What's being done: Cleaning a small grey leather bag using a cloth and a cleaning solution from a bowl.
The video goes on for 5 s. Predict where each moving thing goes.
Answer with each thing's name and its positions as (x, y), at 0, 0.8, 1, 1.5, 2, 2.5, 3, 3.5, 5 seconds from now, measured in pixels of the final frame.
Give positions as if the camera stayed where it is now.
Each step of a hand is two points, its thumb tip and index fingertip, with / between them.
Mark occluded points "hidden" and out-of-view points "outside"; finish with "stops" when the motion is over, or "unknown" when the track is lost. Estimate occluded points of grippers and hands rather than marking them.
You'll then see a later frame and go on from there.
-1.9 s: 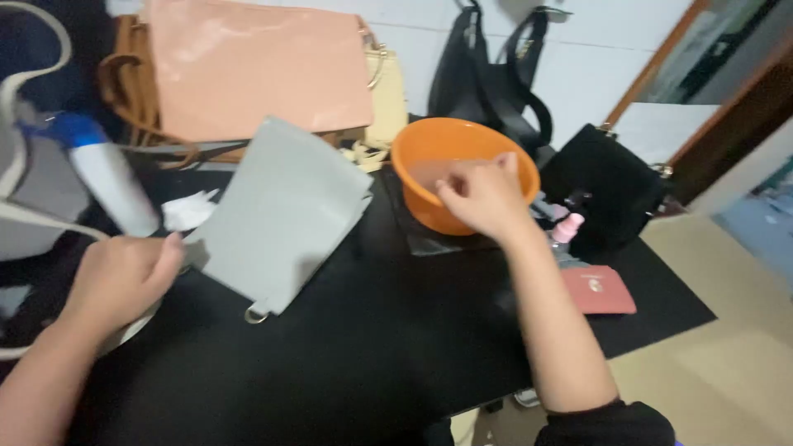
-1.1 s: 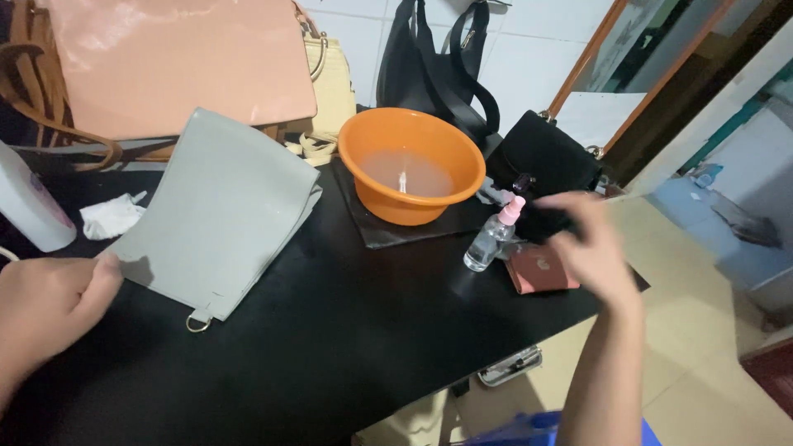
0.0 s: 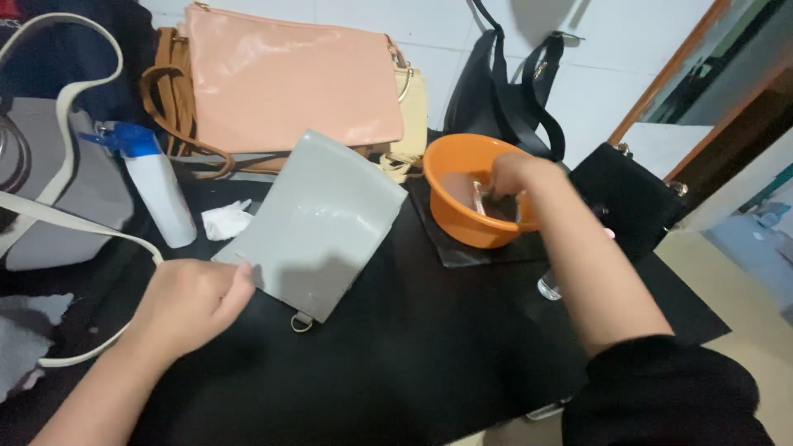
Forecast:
small blue-grey cloth: (499, 202) (474, 161) (483, 145) (485, 120) (496, 120) (507, 119) (503, 107) hidden hidden
right hand: (490, 186)/(503, 192) (483, 147)/(477, 164) (491, 138)/(485, 150) (500, 124)/(483, 137) (503, 139)/(493, 139) (520, 118)/(503, 112) (509, 104)/(500, 103) (507, 86)/(518, 126) (477, 100)/(503, 135)

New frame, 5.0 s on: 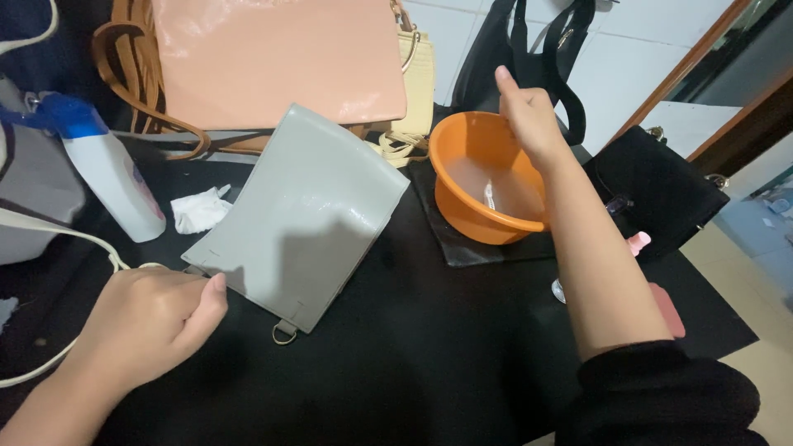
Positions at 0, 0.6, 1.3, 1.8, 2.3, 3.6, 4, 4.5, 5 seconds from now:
small blue-grey cloth: hidden hidden hidden (516, 87) (331, 146) (260, 177) (185, 261) (305, 97) (264, 232)
left hand: (216, 285)/(179, 324) (215, 284)/(179, 324) (215, 284)/(177, 325) (217, 282)/(182, 321) (210, 282)/(182, 328) (148, 239)/(138, 296) (155, 241)/(148, 297) (165, 250)/(148, 300) (168, 248)/(150, 307)
right hand: (496, 74)/(525, 118) (530, 71)/(533, 115) (530, 77)/(537, 114) (522, 100)/(518, 82) (332, 141)/(328, 122) (263, 193)/(258, 185) (216, 289)/(196, 288) (331, 128)/(307, 107) (297, 248)/(271, 244)

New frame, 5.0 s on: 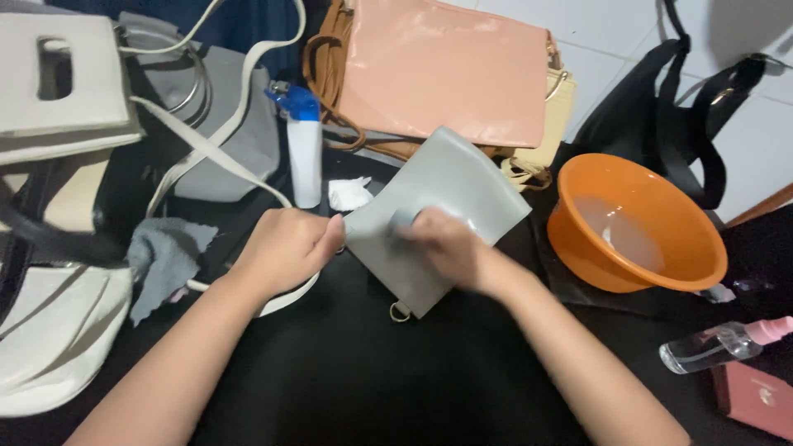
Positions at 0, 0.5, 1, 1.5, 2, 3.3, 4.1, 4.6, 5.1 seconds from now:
small blue-grey cloth: (404, 222) (496, 167) (443, 229) (459, 337) (481, 184) (434, 161) (500, 259) (513, 201) (397, 337)
left hand: (343, 216)/(317, 259) (344, 223)/(325, 267) (348, 227)/(330, 270) (350, 226)/(324, 269) (350, 228)/(326, 272) (358, 231)/(323, 269) (391, 267)/(386, 251) (416, 291)/(413, 231) (382, 252)/(382, 221)
right hand: (428, 242)/(407, 233) (516, 190)/(499, 175) (463, 249)/(444, 233) (460, 300)/(428, 302) (485, 212)/(474, 192) (429, 183)/(409, 169) (517, 237)/(501, 215) (530, 226)/(534, 188) (441, 318)/(404, 314)

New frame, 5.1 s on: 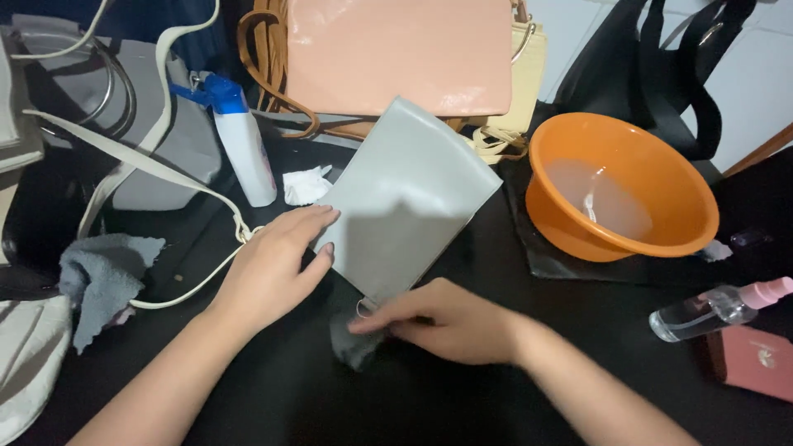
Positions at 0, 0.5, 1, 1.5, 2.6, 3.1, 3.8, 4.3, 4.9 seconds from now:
small blue-grey cloth: (357, 338) (395, 233) (490, 217) outside (690, 267) (674, 268) stops
left hand: (330, 250)/(331, 215) (325, 250)/(336, 236) (350, 292)/(367, 263) (349, 305)/(366, 271) (361, 307)/(369, 299) (359, 302)/(368, 296) (327, 245)/(327, 230) (310, 221)/(292, 202) (313, 207)/(289, 181)
right hand: (395, 317)/(354, 317) (425, 265)/(392, 252) (507, 205)/(510, 166) outside (708, 271)/(692, 247) (704, 230)/(680, 223) (722, 223)/(711, 206) (754, 214)/(741, 196) (603, 229)/(590, 222)

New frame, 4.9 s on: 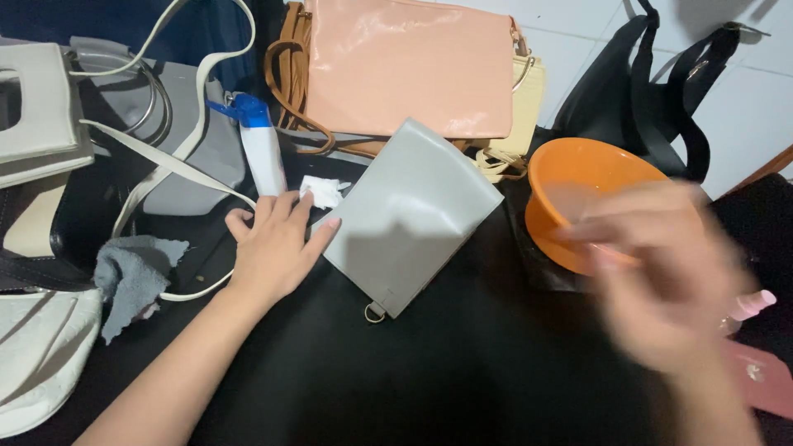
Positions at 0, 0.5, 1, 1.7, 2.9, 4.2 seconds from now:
crumpled white tissue: (323, 191) (413, 256) (589, 129) (612, 151) (395, 157) (413, 126)
left hand: (334, 219)/(311, 196) (325, 222)/(399, 237) (386, 297)/(411, 284) (387, 305)/(398, 296) (374, 292)/(385, 280) (370, 296)/(384, 280)
right hand: (596, 242)/(585, 236) (428, 264)/(428, 225) (604, 131)/(591, 125) (646, 157)/(601, 141) (397, 164)/(398, 172) (418, 142)/(407, 120)

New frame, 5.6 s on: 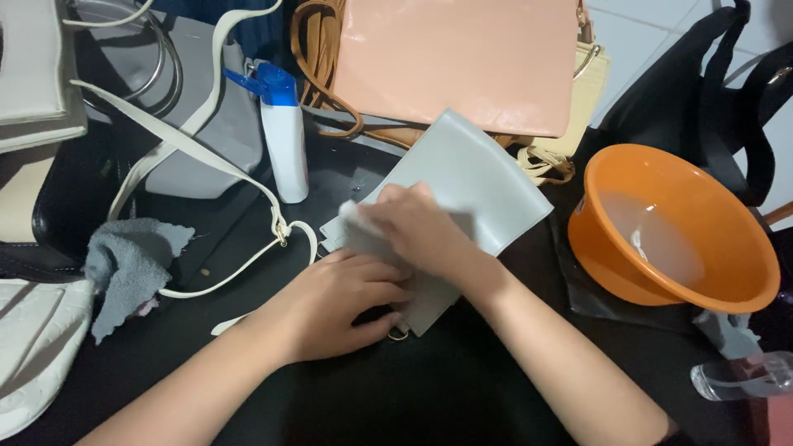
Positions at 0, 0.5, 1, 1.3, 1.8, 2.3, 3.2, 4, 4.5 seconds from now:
crumpled white tissue: (353, 214) (456, 126) (376, 231) (387, 252) (501, 148) (460, 203) (356, 200) (403, 300) (494, 203)
left hand: (399, 317)/(401, 306) (400, 307)/(407, 297) (343, 252)/(352, 202) (336, 256)/(352, 204) (340, 258)/(352, 215) (337, 258)/(355, 220) (319, 241)/(341, 202) (334, 247)/(361, 224) (387, 261)/(417, 211)
right hand: (381, 226)/(372, 229) (470, 144)/(464, 145) (391, 234)/(383, 235) (416, 253)/(399, 259) (517, 156)/(503, 148) (471, 209)/(457, 203) (377, 217)/(356, 211) (432, 304)/(426, 324) (518, 221)/(504, 217)

